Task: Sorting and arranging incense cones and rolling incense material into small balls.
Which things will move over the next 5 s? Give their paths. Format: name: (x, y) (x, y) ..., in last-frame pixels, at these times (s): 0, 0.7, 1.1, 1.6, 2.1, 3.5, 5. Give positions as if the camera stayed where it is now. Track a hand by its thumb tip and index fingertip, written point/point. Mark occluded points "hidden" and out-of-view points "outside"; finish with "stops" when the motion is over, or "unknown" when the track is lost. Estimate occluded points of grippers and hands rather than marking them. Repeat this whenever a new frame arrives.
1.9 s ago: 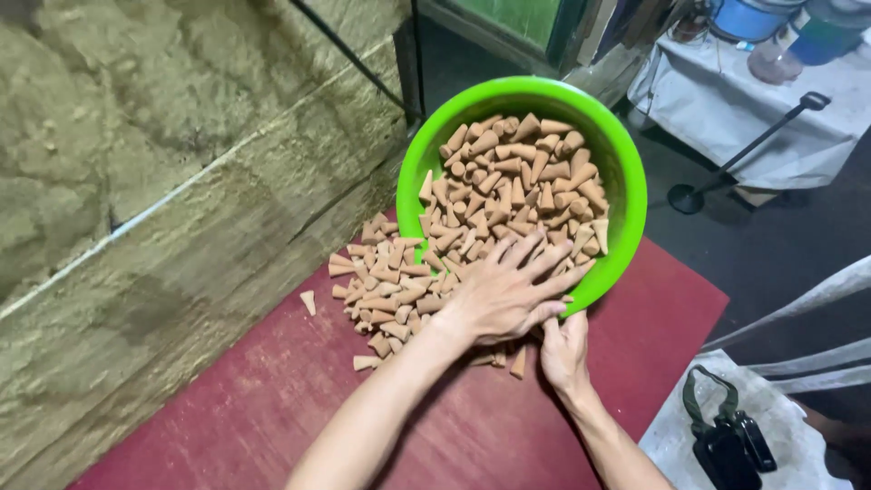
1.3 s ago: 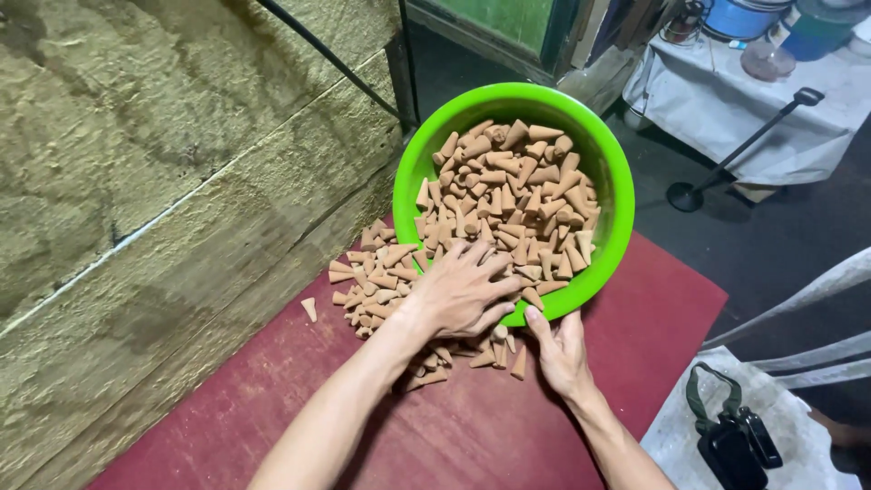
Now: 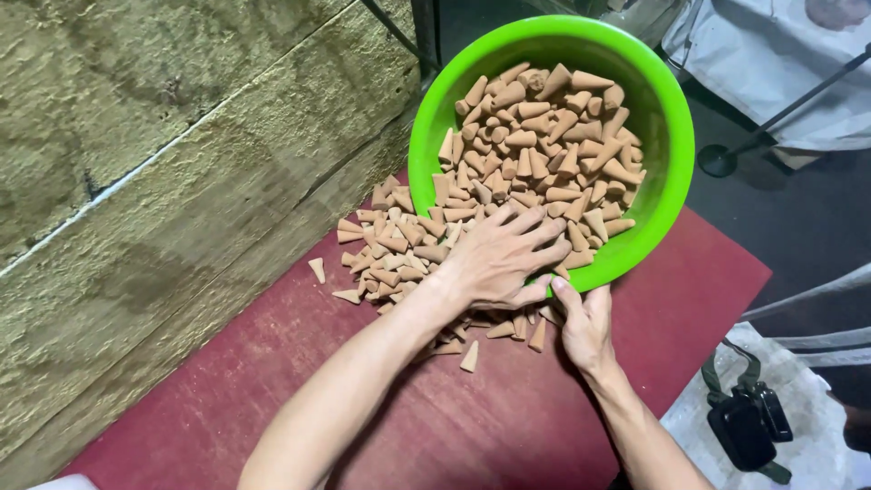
pile of tan incense cones: (415, 267) (413, 269) (411, 273) (410, 297) (409, 298) (405, 294) (404, 302)
left hand: (551, 282)/(568, 247) (528, 275)/(533, 240) (506, 285)/(510, 249) (451, 307)/(445, 268) (514, 240)/(514, 164) (487, 265)/(473, 217) (513, 291)/(512, 237)

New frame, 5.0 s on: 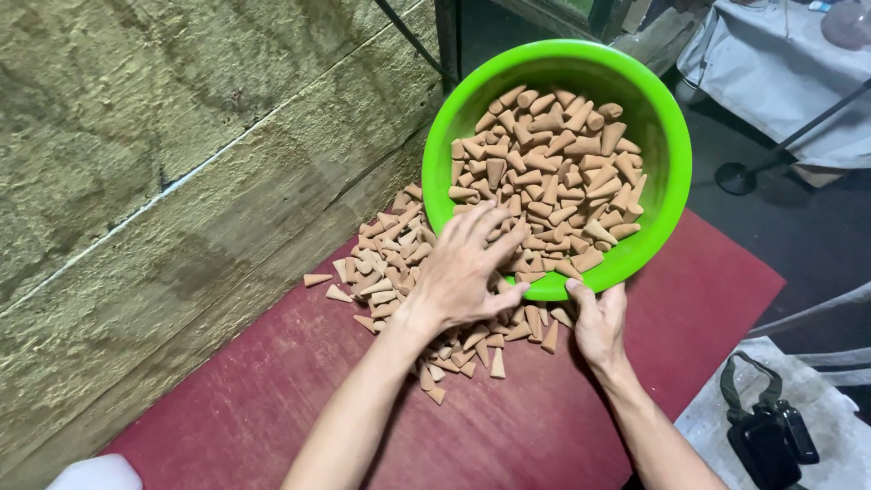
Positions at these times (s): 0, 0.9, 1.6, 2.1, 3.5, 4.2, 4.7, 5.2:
green plastic basin: (557, 170) (553, 173) (548, 179) (546, 180) (550, 190) stops
left hand: (526, 288)/(525, 236) (579, 231)/(587, 158) (630, 164)/(621, 104) (646, 208)/(638, 167) (580, 171)/(560, 134) (610, 137)/(595, 126) (572, 186)/(590, 168) (580, 250)/(576, 222)
right hand: (579, 270)/(593, 255) (576, 274)/(589, 258) (569, 283)/(581, 270) (575, 282)/(585, 268) (575, 288)/(581, 263) (574, 285)/(587, 260) stops

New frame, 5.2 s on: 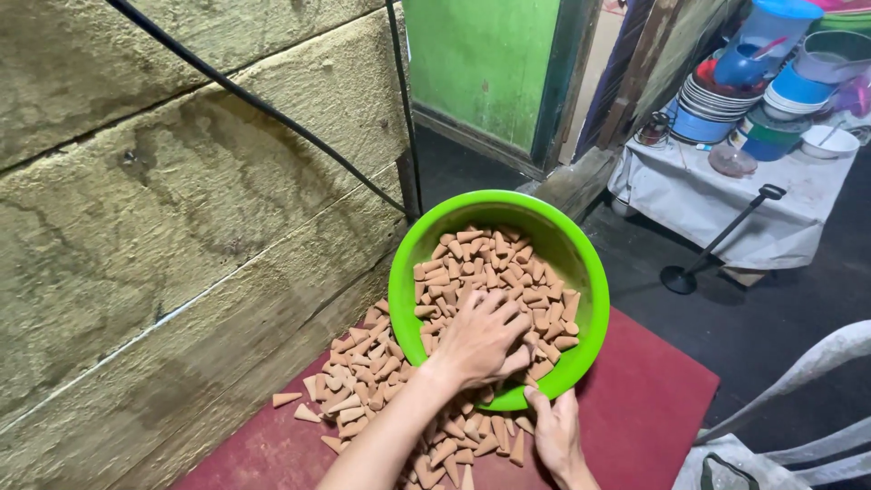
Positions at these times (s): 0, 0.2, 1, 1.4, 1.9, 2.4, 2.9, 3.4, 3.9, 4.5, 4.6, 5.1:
green plastic basin: (498, 299) (502, 298) (498, 299) (499, 298) (501, 299) (498, 298) (498, 300) (501, 298) (501, 298) (507, 294) (510, 294) (516, 293)
pile of tan incense cones: (395, 403) (397, 405) (398, 403) (398, 403) (398, 403) (398, 403) (398, 403) (398, 403) (400, 412) (408, 413) (408, 416) (413, 411)
left hand: (528, 348)/(523, 324) (502, 368)/(498, 323) (535, 302)/(540, 278) (492, 305)/(500, 312) (509, 316)/(504, 295) (517, 310)/(536, 265) (512, 296)/(518, 276) (483, 315)/(505, 312) (482, 381)/(481, 364) (453, 406)/(446, 387) (448, 408)/(441, 387) (449, 403)/(436, 391)
right hand: (531, 389)/(543, 356) (533, 388)/(543, 357) (530, 386)/(538, 359) (529, 388)/(537, 363) (531, 388)/(539, 364) (529, 388)/(538, 362) (531, 387)/(542, 355) (532, 388)/(539, 365) (533, 387)/(542, 365) (538, 379)/(551, 352) (539, 379)/(550, 354) (550, 366)/(561, 341)

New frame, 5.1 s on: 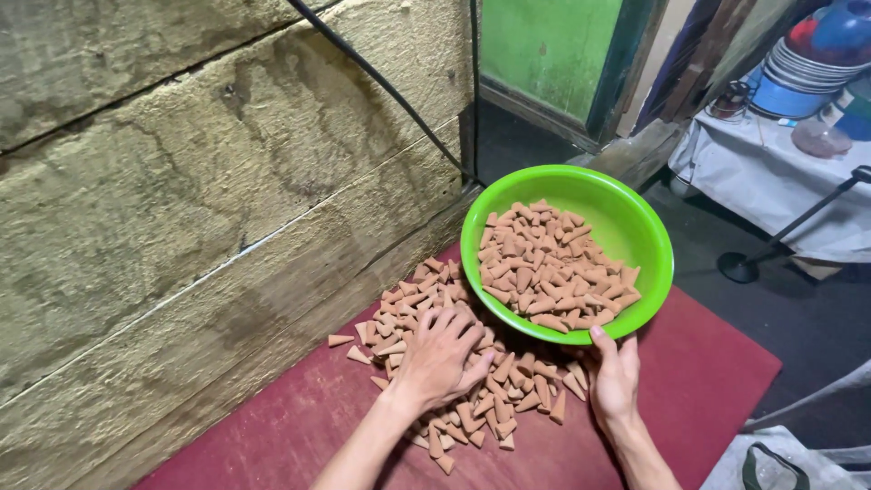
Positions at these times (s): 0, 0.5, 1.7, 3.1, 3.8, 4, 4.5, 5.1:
pile of tan incense cones: (456, 362) (459, 365) (468, 362) (450, 368) (447, 376) (445, 375) (436, 360) (445, 354)
left hand: (493, 355)/(479, 345) (446, 284)/(453, 265) (494, 286)/(477, 266) (475, 312)/(454, 311) (488, 346)/(492, 317) (481, 331)/(479, 305) (370, 348)/(372, 327) (427, 423)/(421, 401)
right hand: (597, 330)/(609, 308) (592, 315)/(604, 309) (600, 316)/(612, 305) (516, 375)/(536, 345) (510, 395)/(514, 351) (511, 400)/(514, 351) (471, 403)/(473, 363) (432, 417)/(422, 389)

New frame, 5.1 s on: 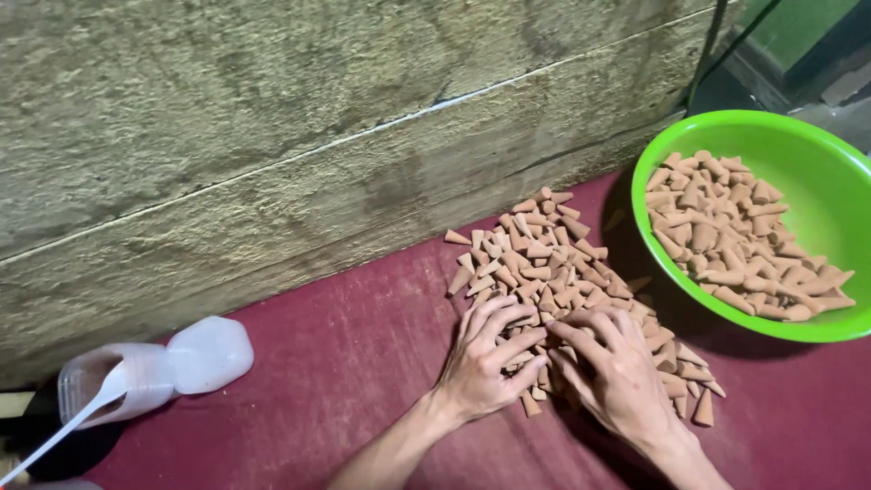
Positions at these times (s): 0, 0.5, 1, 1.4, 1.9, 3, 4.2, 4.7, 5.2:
brown incense cone: hidden (540, 352) (544, 363) (545, 360) (551, 356) (380, 379) (272, 344) (257, 365) (258, 366)
left hand: (545, 359)/(543, 334) (537, 359)/(537, 340) (541, 382)/(535, 350) (539, 371)/(534, 346) (539, 368)/(536, 340) (370, 403)/(359, 385) (295, 411)/(259, 362) (276, 402)/(247, 377) (278, 402)/(242, 379)
right hand: (551, 355)/(549, 323) (541, 364)/(546, 338) (536, 375)/(548, 356) (540, 367)/(547, 353) (543, 364)/(551, 347) (379, 399)/(382, 370) (272, 353)/(262, 339) (261, 374)/(252, 359) (269, 375)/(255, 351)

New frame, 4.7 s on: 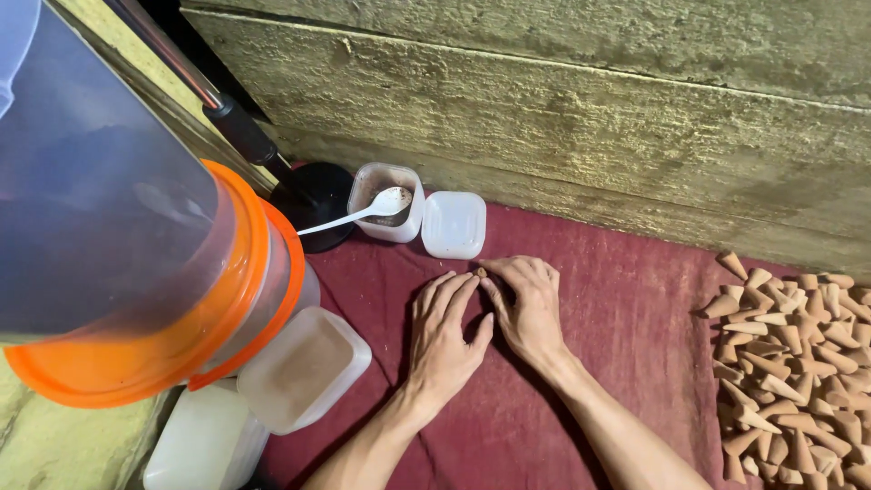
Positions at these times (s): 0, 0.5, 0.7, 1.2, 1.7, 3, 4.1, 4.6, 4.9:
small tan incense cone: hidden hidden hidden hidden hidden (786, 447) (483, 293) stops
left hand: (490, 317)/(479, 279) (491, 318)/(475, 279) (497, 319)/(489, 286) (637, 380)/(640, 349) outside/(868, 476) (772, 467)/(782, 448) (482, 321)/(479, 291) (483, 328)/(479, 290) (483, 329)/(479, 291)
right hand: (481, 282)/(479, 264) (487, 288)/(488, 260) (509, 289)/(508, 261) (688, 380)/(692, 347) outside (790, 471)/(798, 450) (483, 301)/(497, 265) (482, 301)/(495, 268) (481, 302)/(502, 265)

